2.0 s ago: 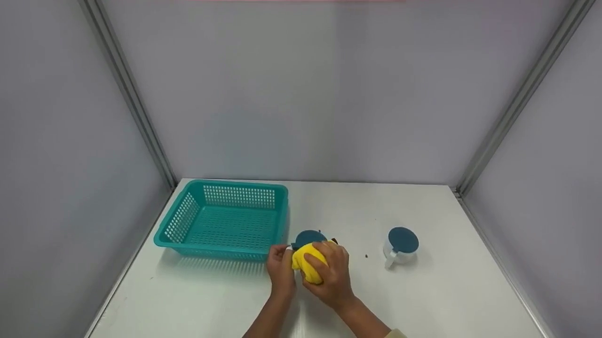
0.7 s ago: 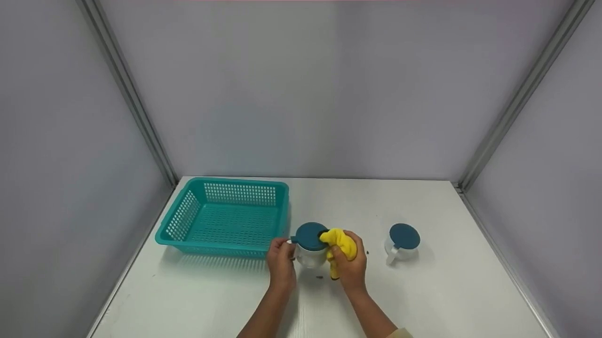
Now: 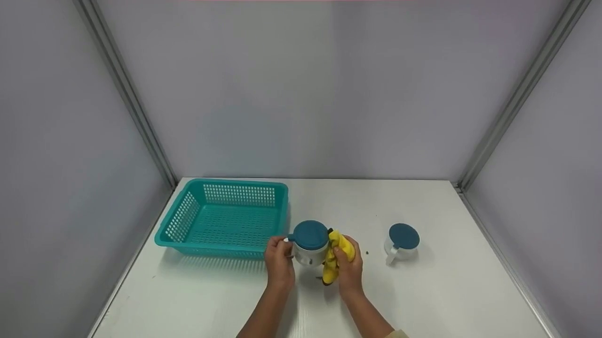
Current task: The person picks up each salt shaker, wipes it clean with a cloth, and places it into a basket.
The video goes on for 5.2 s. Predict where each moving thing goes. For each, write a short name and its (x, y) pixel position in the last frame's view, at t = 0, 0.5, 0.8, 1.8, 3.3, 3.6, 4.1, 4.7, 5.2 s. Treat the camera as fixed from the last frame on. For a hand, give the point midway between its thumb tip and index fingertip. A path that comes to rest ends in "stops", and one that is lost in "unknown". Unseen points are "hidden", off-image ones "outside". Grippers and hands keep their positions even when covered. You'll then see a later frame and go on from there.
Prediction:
clear salt shaker with blue lid: (309, 242) (308, 241) (308, 240) (310, 234) (305, 234) (304, 233) (302, 234) (294, 228) (278, 223)
yellow cloth: (337, 253) (337, 255) (335, 253) (317, 258) (318, 264) (319, 263) (320, 264) (333, 263) (343, 262)
right hand: (338, 241) (334, 246) (331, 249) (314, 258) (310, 266) (313, 266) (318, 265) (331, 263) (343, 262)

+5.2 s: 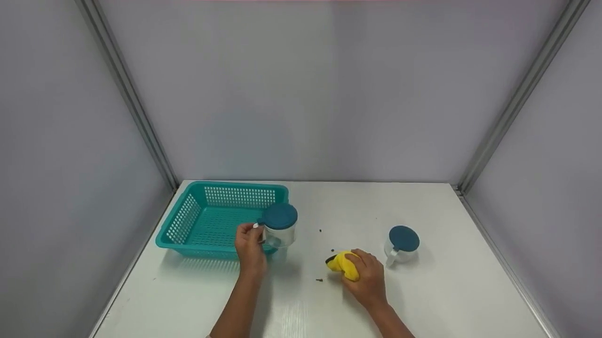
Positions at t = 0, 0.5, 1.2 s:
clear salt shaker with blue lid: (278, 225) (266, 221) (246, 216)
left hand: (257, 225) (243, 221) (225, 218)

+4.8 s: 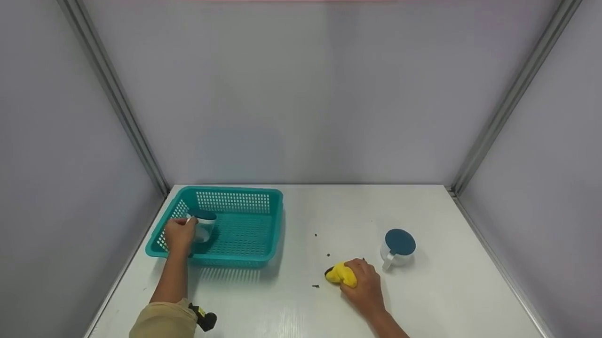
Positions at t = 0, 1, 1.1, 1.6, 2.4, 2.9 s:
left hand: (187, 219) (187, 223) (185, 224) (180, 240) (183, 241) (192, 220)

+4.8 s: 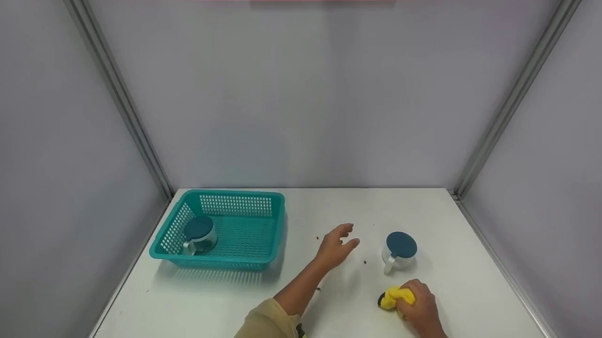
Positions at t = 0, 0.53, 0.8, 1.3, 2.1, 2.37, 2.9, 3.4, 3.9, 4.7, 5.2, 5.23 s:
clear salt shaker with blue lid: (399, 251) (399, 251) (399, 251) (399, 251) (401, 250) (400, 252) (390, 256) (390, 257) (390, 256) (368, 247) (339, 250) (337, 250)

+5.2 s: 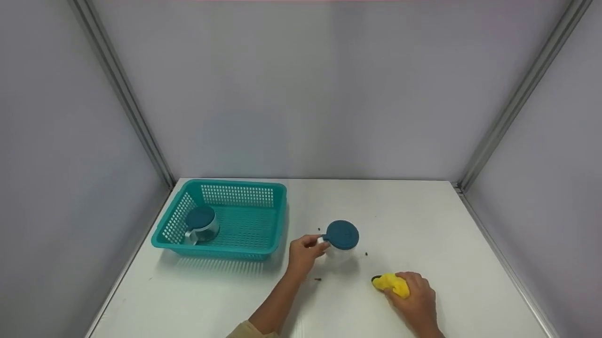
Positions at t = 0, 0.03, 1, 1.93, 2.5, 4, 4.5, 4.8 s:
clear salt shaker with blue lid: (341, 241) (339, 241) (321, 237) (322, 232) (321, 232) (314, 228) stops
yellow cloth: (391, 284) (391, 284) (348, 270) (327, 255) (322, 262) (322, 258) (325, 251) (318, 257)
left hand: (325, 241) (324, 240) (306, 240) (309, 240) (307, 240) (300, 236) stops
right hand: (389, 283) (389, 282) (347, 268) (324, 255) (316, 263) (316, 259) (322, 250) (313, 256)

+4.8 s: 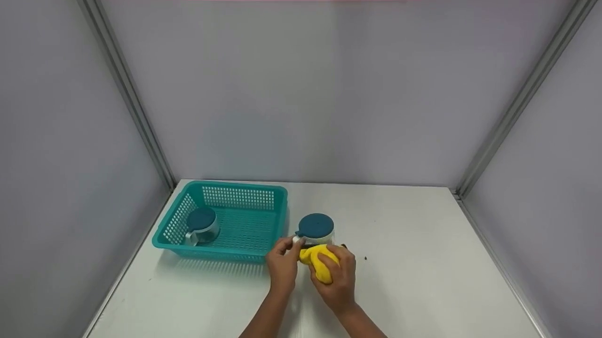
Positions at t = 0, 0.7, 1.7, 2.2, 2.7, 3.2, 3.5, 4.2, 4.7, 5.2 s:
yellow cloth: (319, 260) (326, 258) (340, 252) (328, 256) (323, 261) stops
right hand: (314, 260) (324, 256) (340, 245) (328, 252) (321, 258) stops

